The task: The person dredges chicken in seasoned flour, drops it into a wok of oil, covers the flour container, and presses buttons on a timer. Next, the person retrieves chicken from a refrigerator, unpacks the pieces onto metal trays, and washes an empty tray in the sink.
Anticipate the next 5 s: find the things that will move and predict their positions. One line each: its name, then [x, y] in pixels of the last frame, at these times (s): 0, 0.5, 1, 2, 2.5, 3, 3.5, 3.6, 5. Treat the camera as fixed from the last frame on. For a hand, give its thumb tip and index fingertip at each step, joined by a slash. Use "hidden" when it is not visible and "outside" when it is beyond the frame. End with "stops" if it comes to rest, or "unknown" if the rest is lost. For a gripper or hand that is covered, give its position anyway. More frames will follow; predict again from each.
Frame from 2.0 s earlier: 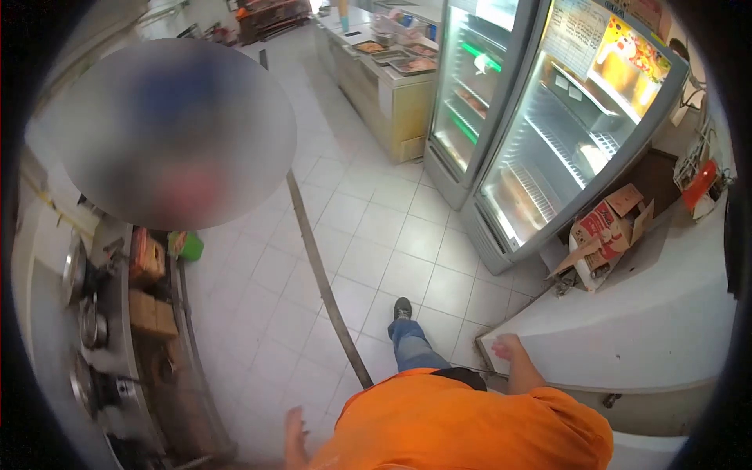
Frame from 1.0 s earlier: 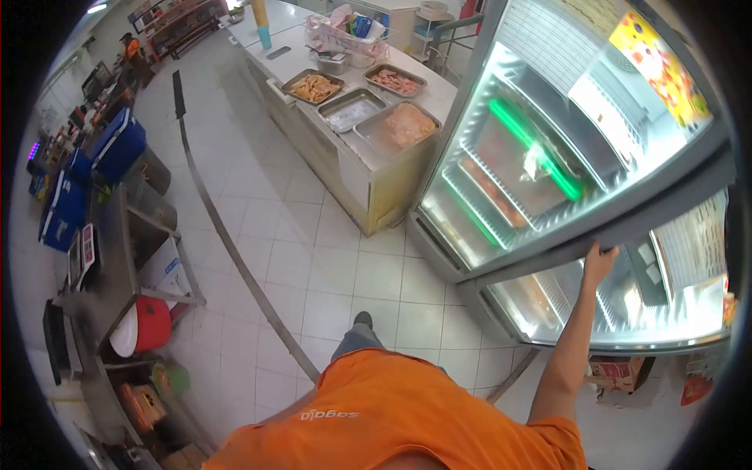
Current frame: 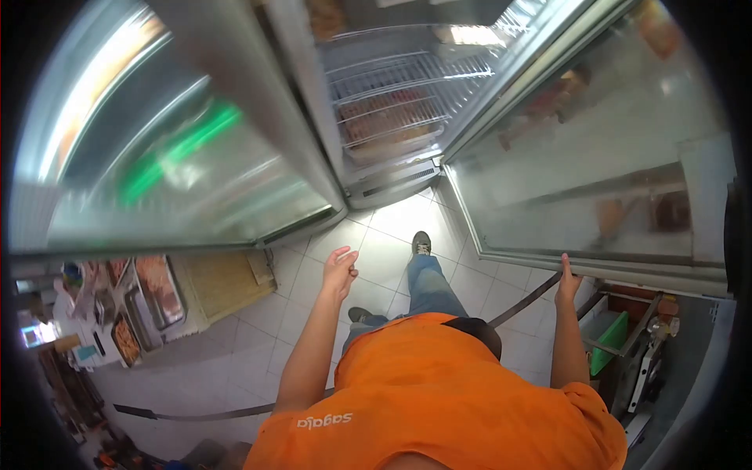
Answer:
glass refrigerator door: [593, 164] [589, 152] [542, 144] stops
clear plastic food bin: [388, 127] [388, 127] [389, 138] [405, 158] [402, 159] [403, 159] [401, 160] [400, 162] [393, 160]
large plastic bag of brownish chicken: hidden hidden hidden [387, 163] [387, 163] [389, 158] [389, 159] [404, 151] [398, 160]
left hand: [355, 254]/[349, 249] [397, 143]/[392, 139] [388, 155]/[389, 154] [397, 188]/[401, 187] [397, 188]/[400, 189] [395, 188]/[401, 188] [396, 188]/[401, 187] [397, 188]/[399, 187] [384, 195]/[404, 188]
right hand: [564, 256]/[571, 254] [549, 241]/[551, 245] [516, 243]/[519, 244] [427, 165]/[426, 164] [459, 135]/[455, 134] [403, 162]/[404, 150] [405, 163]/[402, 150] [424, 155]/[423, 146] [396, 163]/[396, 159]

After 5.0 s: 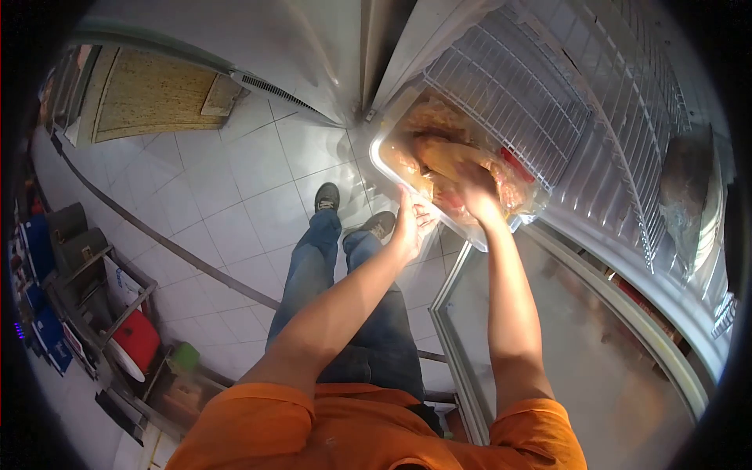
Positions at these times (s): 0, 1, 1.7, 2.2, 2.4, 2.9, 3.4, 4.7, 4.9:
clear plastic food bin: [456, 162] [466, 162] [462, 159] [469, 155] [481, 157] [503, 173] [524, 165] [298, 223] [298, 223]
labeled plastic bag of orange chicken pieces: [402, 164] [402, 164] [403, 167] [463, 182] [497, 198] [473, 195] [507, 182] [70, 151] hidden
large plastic bag of brownish chicken: [461, 167] [484, 181] [483, 157] [483, 157] [483, 157] [483, 157] hidden hidden hidden
left hand: [398, 185]/[428, 197] [395, 187]/[423, 200] [388, 190]/[424, 197] [407, 184]/[439, 194] [412, 182]/[440, 196] [418, 184]/[434, 201] [447, 156]/[462, 167] [56, 285]/[49, 267] unknown
right hand: [456, 173]/[461, 166] [444, 170]/[452, 149] [390, 177]/[410, 175] [489, 186]/[479, 188] [530, 223]/[523, 233] [495, 207]/[501, 187] [522, 210]/[533, 199] [30, 199]/[37, 187] unknown

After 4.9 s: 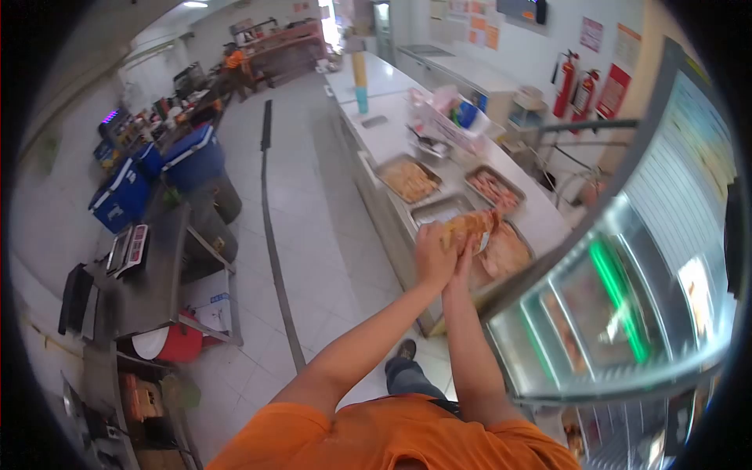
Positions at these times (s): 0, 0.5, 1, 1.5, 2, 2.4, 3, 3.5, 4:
labeled plastic bag of orange chicken pieces: [466, 229] [453, 201] [447, 197] [448, 193] [460, 173] [463, 181] [470, 187] [493, 180] [492, 173]
left hand: [456, 242]/[444, 231] [458, 181]/[458, 174] [463, 183]/[463, 174] [464, 181]/[467, 175] [460, 156]/[457, 165] [468, 153]/[469, 159] [480, 160]/[484, 169] [495, 176]/[493, 186] [500, 165]/[508, 179]
right hand: [474, 240]/[459, 228] [455, 199]/[451, 206] [456, 199]/[459, 190] [461, 182]/[463, 182] [446, 172]/[469, 161] [464, 170]/[469, 173] [493, 162]/[492, 170] [508, 160]/[517, 171] [503, 160]/[510, 167]

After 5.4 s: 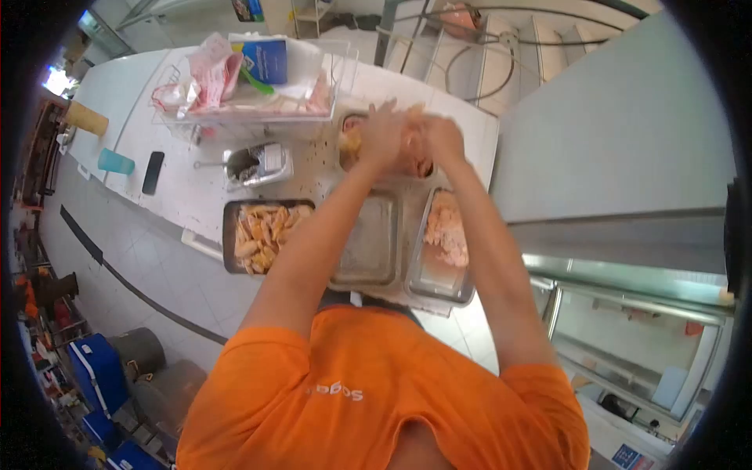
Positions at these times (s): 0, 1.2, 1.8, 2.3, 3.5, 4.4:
labeled plastic bag of orange chicken pieces: [399, 143] [445, 159] [421, 221] [369, 284] outside hidden
left hand: [399, 118]/[400, 113] [420, 203]/[421, 206] [407, 229]/[406, 219] [353, 303]/[352, 284] outside outside
right hand: [417, 124]/[419, 123] [485, 175]/[481, 177] [439, 277]/[434, 275] [393, 302]/[393, 282] [376, 435]/[374, 428] outside

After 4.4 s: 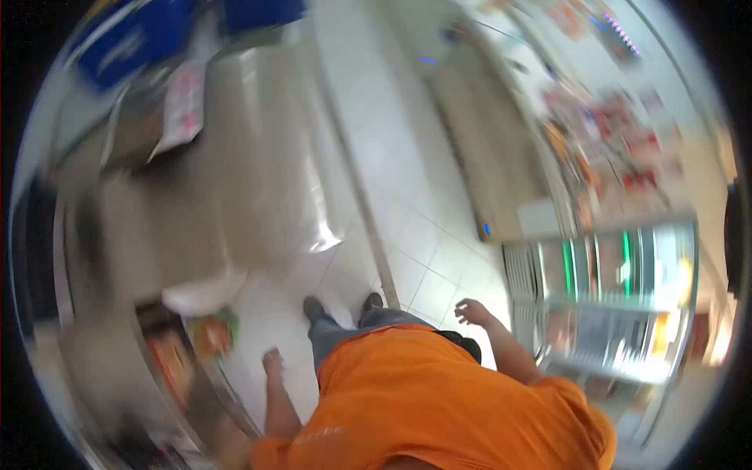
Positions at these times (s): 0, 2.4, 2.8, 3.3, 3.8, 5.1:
empty metal tray: hidden [553, 357] [524, 463] outside outside outside
left hand: [276, 346]/[277, 347] [557, 341]/[555, 338] [534, 452]/[530, 452] outside outside outside
right hand: [456, 310]/[456, 307] [548, 414]/[547, 413] outside outside outside outside

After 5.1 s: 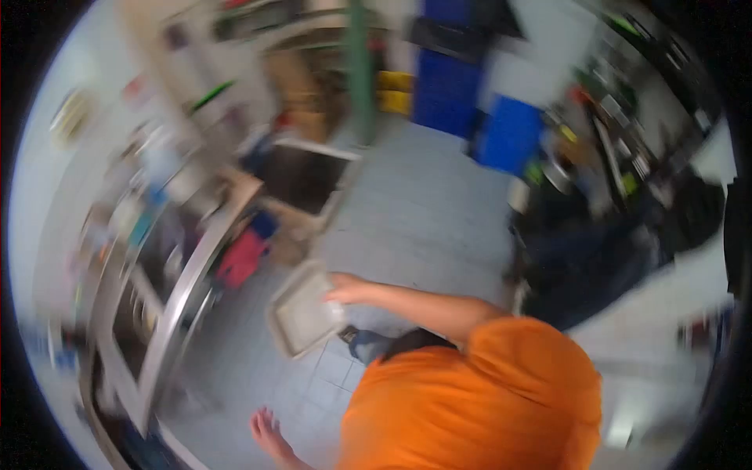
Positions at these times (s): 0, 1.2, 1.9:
empty metal tray: [305, 309] [170, 249] [155, 242]
left hand: [260, 418]/[260, 412] [150, 257]/[153, 259] [156, 253]/[165, 239]
right hand: [320, 302]/[317, 292] [174, 243]/[175, 241] [154, 244]/[154, 248]

